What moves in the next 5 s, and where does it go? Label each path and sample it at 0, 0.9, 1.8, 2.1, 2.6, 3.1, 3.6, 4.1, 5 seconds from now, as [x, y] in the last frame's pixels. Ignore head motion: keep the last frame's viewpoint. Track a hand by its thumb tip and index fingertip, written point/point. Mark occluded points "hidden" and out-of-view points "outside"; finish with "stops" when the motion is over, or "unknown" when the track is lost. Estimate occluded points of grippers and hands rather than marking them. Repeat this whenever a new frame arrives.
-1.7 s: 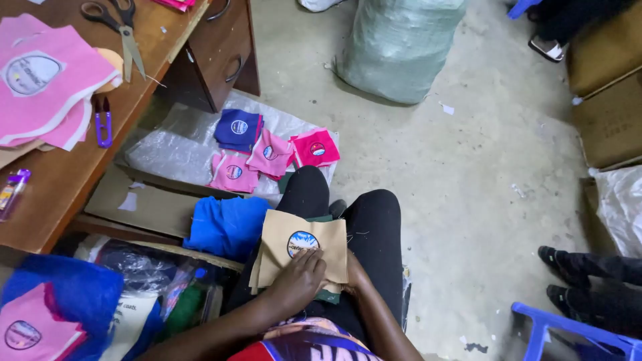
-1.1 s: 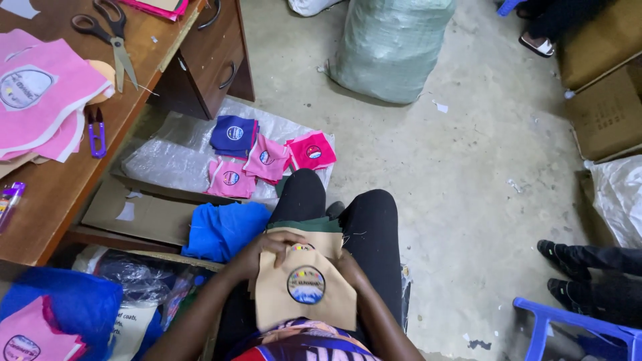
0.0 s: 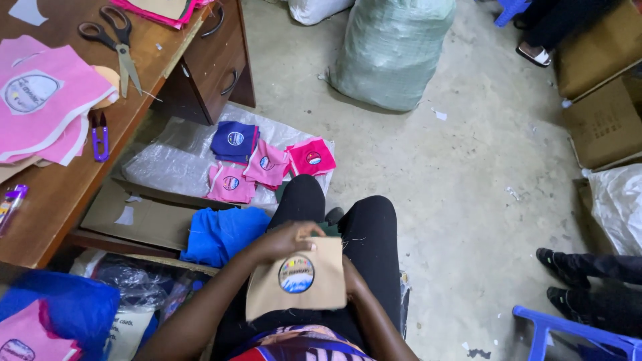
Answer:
stack of tan and green fabric squares: [306, 256] [298, 280] [297, 272] [299, 273] [302, 269] [300, 268] [301, 270] [291, 273] [300, 273]
tan fabric square with round logo: hidden outside outside outside [307, 257] [302, 260] [280, 245] [302, 261] [303, 274]
left hand: [315, 248]/[328, 239] [317, 256]/[314, 254] outside outside [282, 277]/[296, 285] [283, 285]/[292, 291] [288, 279]/[292, 253] [326, 259]/[333, 251] [314, 254]/[321, 256]
right hand: [322, 264]/[317, 263] [312, 266]/[310, 259] [311, 269]/[306, 262] [313, 267]/[309, 260] [320, 269]/[316, 264] [323, 264]/[318, 263] [326, 252]/[314, 256] [326, 257]/[319, 261] [341, 245]/[321, 252]

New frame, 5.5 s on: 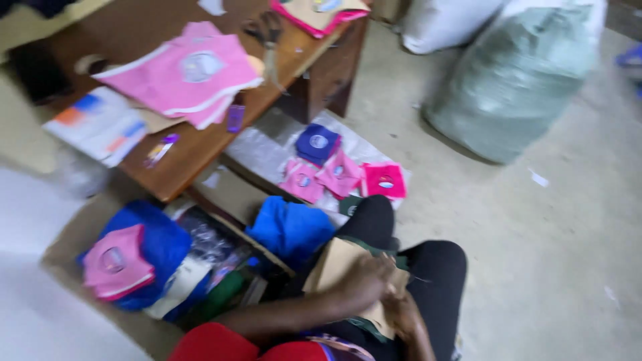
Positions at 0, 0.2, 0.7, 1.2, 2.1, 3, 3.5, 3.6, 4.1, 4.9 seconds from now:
left hand: [384, 291]/[393, 263] [377, 288]/[377, 259] [341, 276]/[354, 259] [309, 292]/[325, 287] [338, 286]/[337, 288] [314, 305]/[320, 297] [313, 298]/[317, 297] [315, 295]/[320, 294] [359, 278]/[359, 272] [325, 280]/[329, 279]
right hand: [378, 292]/[376, 281] [376, 291]/[377, 275] [344, 286]/[340, 285] [355, 270]/[348, 272] [347, 281]/[344, 277] [342, 269]/[346, 272] [341, 270]/[345, 273] [341, 271]/[345, 274] [353, 274]/[345, 284] [350, 268]/[351, 277]

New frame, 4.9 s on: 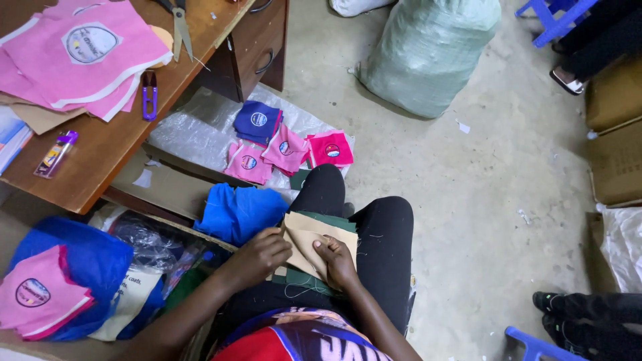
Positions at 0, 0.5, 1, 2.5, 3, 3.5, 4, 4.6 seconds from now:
left hand: [288, 257]/[292, 255] [308, 249]/[315, 236] [294, 282]/[298, 275] [282, 266]/[286, 266] [305, 269]/[307, 257] [295, 258]/[298, 257] [291, 291]/[297, 275] [306, 258]/[304, 259]
right hand: [311, 240]/[313, 248] [306, 247]/[306, 244] [314, 242]/[310, 239] [297, 264]/[299, 245] [304, 253]/[305, 252] [302, 261]/[305, 253] [309, 249]/[305, 236] [302, 251]/[301, 246]

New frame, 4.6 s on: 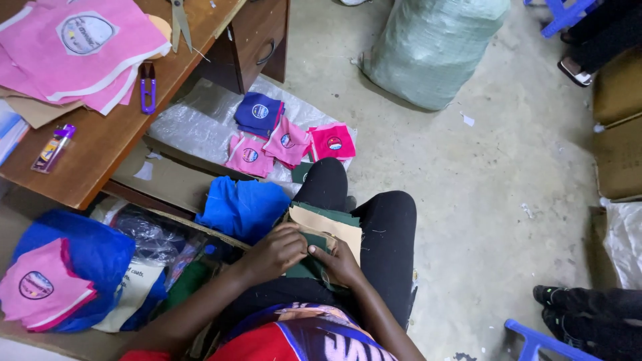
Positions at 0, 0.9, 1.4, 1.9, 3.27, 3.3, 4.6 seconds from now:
left hand: [308, 252]/[306, 252] [292, 277]/[300, 264] [316, 255]/[316, 250] [280, 262]/[286, 254] [298, 247]/[300, 249] [290, 250]/[292, 251] [301, 254]/[307, 255]
right hand: [304, 245]/[303, 240] [314, 244]/[309, 234] [293, 264]/[303, 243] [304, 245]/[307, 242] [301, 252]/[303, 242] [302, 256]/[304, 241] [328, 228]/[321, 245]

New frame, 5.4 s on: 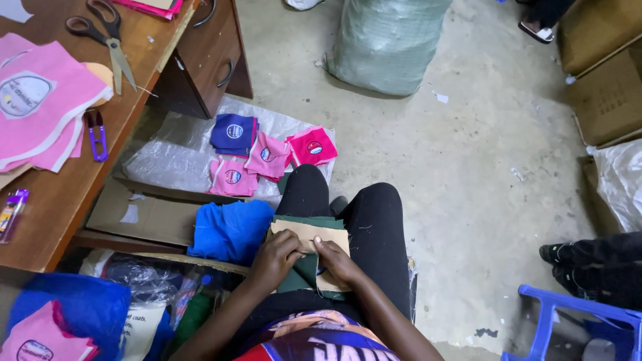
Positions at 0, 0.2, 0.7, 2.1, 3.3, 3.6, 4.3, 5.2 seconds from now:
left hand: [304, 253]/[301, 250] [301, 251]/[305, 250] [284, 258]/[292, 258] [291, 252]/[298, 252] [292, 253]/[291, 254] [308, 253]/[303, 251] [303, 264]/[304, 255] [297, 259]/[295, 249]
right hand: [313, 234]/[305, 257] [309, 236]/[295, 252] [309, 244]/[304, 253] [311, 239]/[298, 241] [310, 235]/[311, 251] [312, 237]/[311, 254] stops

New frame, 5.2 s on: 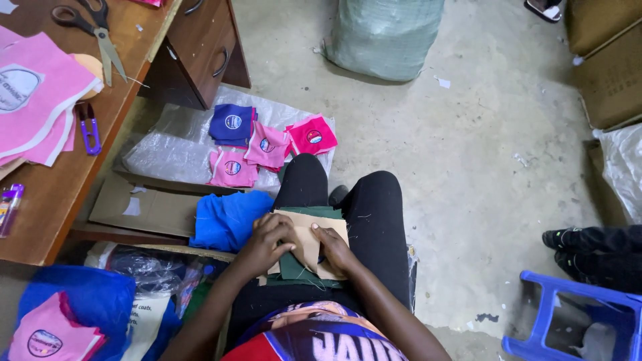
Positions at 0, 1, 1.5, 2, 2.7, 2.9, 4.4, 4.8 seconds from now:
stack of tan and green fabric squares: [306, 246] [306, 245] [300, 252] [300, 245] [297, 247] [294, 246] outside outside
tan fabric square with round logo: [313, 235] [313, 237] [305, 243] [305, 244] [299, 249] [298, 247] outside outside
left hand: [295, 247]/[292, 237] [291, 244]/[298, 241] [298, 245]/[298, 225] [258, 222]/[260, 232] [284, 239]/[279, 237] [283, 236]/[275, 231] outside [16, 94]/[40, 99]
right hand: [310, 225]/[305, 244] [318, 218]/[308, 247] [301, 236]/[301, 247] [289, 259]/[286, 247] [303, 238]/[291, 243] [300, 239]/[292, 240] unknown

